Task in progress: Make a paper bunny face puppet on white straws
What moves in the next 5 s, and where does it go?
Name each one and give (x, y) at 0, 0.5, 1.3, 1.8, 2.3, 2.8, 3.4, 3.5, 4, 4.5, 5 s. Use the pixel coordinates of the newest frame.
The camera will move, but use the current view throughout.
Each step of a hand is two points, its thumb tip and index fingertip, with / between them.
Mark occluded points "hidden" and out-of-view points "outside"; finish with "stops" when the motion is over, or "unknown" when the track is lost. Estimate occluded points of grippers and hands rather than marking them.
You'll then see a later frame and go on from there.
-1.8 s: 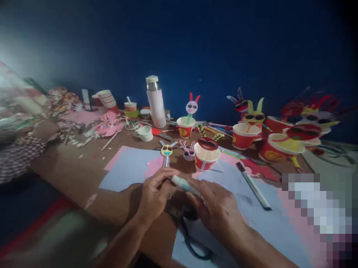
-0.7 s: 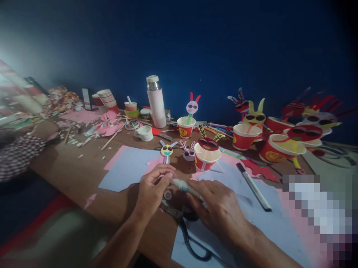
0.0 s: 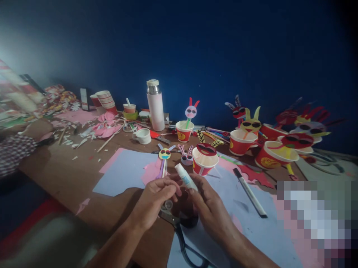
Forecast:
white glue stick: (186, 178) (176, 183) (176, 182) (176, 182) (177, 182) (178, 182) (180, 183) (181, 183) (181, 188) hidden hidden
left hand: (177, 186)/(179, 192) (177, 189)/(182, 195) (174, 185)/(176, 191) (173, 186)/(176, 190) (175, 185)/(177, 190) (175, 182)/(179, 187) (177, 184)/(180, 193) (176, 183)/(178, 192) (171, 175)/(171, 181) (196, 180)/(190, 185) (198, 176)/(201, 180)
right hand: (191, 189)/(187, 177) (189, 185)/(184, 212) (185, 193)/(187, 199) (185, 192)/(188, 202) (185, 194)/(187, 200) (183, 198)/(189, 197) (187, 196)/(191, 196) (187, 193)/(192, 196) (188, 195)/(189, 195) (206, 192)/(194, 187) (221, 174)/(217, 177)

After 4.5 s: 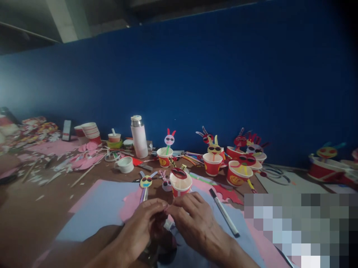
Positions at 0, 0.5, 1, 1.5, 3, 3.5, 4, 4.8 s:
small patterned paper cutout: hidden hidden (189, 202) (197, 204) hidden hidden hidden hidden
left hand: (168, 205)/(163, 211) (172, 201)/(175, 205) (188, 204)/(187, 201) (196, 208)/(195, 209) (199, 214)/(201, 201) (200, 213)/(202, 201) (199, 214)/(201, 202) (201, 214)/(202, 206)
right hand: (177, 215)/(166, 211) (188, 195)/(186, 199) (194, 199)/(194, 206) (201, 203)/(204, 210) (202, 198)/(200, 198) (201, 198)/(198, 194) (200, 198)/(197, 197) (200, 200)/(199, 200)

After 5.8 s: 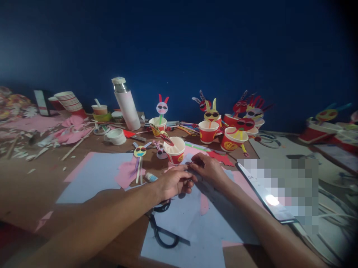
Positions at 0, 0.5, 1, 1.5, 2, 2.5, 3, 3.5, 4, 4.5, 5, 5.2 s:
white glue stick: (151, 177) (151, 177) (151, 177) (151, 177) (151, 177) (151, 177) (156, 184) (145, 162) (155, 181) (158, 191) (157, 182) (157, 182)
clear glue stick cap: hidden hidden hidden hidden hidden (146, 202) (146, 202) (145, 201) (161, 199) (171, 197) stops
left hand: (192, 176)/(194, 169) (193, 176)/(194, 170) (192, 176)/(194, 170) (192, 174)/(194, 172) (185, 176)/(189, 173) (142, 166)/(144, 167) (153, 187)/(162, 181) (138, 168)/(144, 161) (147, 181)/(155, 178) (152, 184)/(159, 181) unknown
right hand: (191, 164)/(192, 162) (194, 164)/(191, 164) (193, 165)/(190, 163) (194, 165)/(191, 159) (203, 155)/(199, 149) (194, 161)/(190, 157) (173, 190)/(169, 193) (155, 204)/(153, 199) (163, 205)/(157, 197) (172, 203)/(169, 195) stops

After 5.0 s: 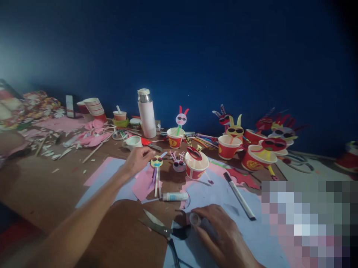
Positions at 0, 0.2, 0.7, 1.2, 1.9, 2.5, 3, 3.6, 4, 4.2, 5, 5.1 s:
clear glue stick cap: (195, 219) (193, 221) (192, 230) (186, 238) (189, 245) (189, 238) (188, 244) (187, 249) (186, 247) (186, 247) (187, 244) (188, 244)
red paper cup with red bunny face and striped ears: (196, 165) (196, 165) (196, 165) (196, 165) (196, 165) (198, 164) (186, 136) (220, 162) (223, 165) stops
right hand: (199, 227)/(194, 216) (196, 228)/(193, 218) (193, 238)/(189, 225) (188, 247)/(183, 232) (195, 257)/(190, 241) (192, 248)/(189, 233) (194, 254)/(190, 235) (190, 262)/(190, 246) (191, 260)/(189, 246) (192, 258)/(189, 243) (190, 251)/(187, 238) (191, 251)/(187, 238)

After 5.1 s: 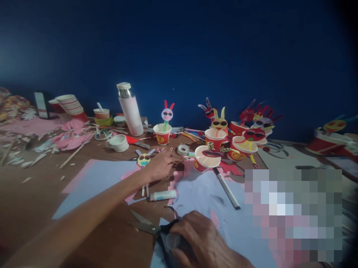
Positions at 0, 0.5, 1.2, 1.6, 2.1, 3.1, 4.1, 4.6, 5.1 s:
white glue stick: (163, 195) (168, 194) (161, 186) (158, 181) stops
clear glue stick cap: (173, 240) (168, 266) hidden hidden hidden (198, 222) hidden hidden (195, 218)
left hand: (172, 163)/(181, 163) (174, 204)/(176, 193) (167, 202)/(180, 193) (176, 211)/(181, 212) (170, 198)/(177, 198) (174, 211)/(178, 213) (167, 201)/(162, 208) (165, 198)/(157, 206) (156, 184)/(152, 194)
right hand: (176, 247)/(172, 235) outside/(167, 260) outside outside outside (201, 230)/(195, 219) unknown

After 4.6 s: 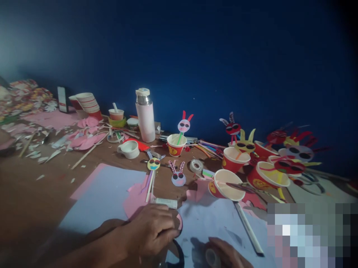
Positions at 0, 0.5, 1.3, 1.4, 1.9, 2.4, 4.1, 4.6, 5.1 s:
white glue stick: (166, 203) (166, 203) (166, 203) (166, 203) (166, 203) (165, 212) (167, 234) stops
clear glue stick cap: hidden (211, 264) (208, 265) (209, 260) (218, 251) (212, 249) hidden hidden (205, 242)
left hand: (177, 231)/(168, 238) (168, 210)/(163, 223) (163, 198)/(154, 208) (163, 197)/(155, 206) (163, 190)/(163, 193) (165, 220)/(167, 215) (177, 184)/(178, 174) (163, 185)/(165, 179) (136, 212)/(139, 192)

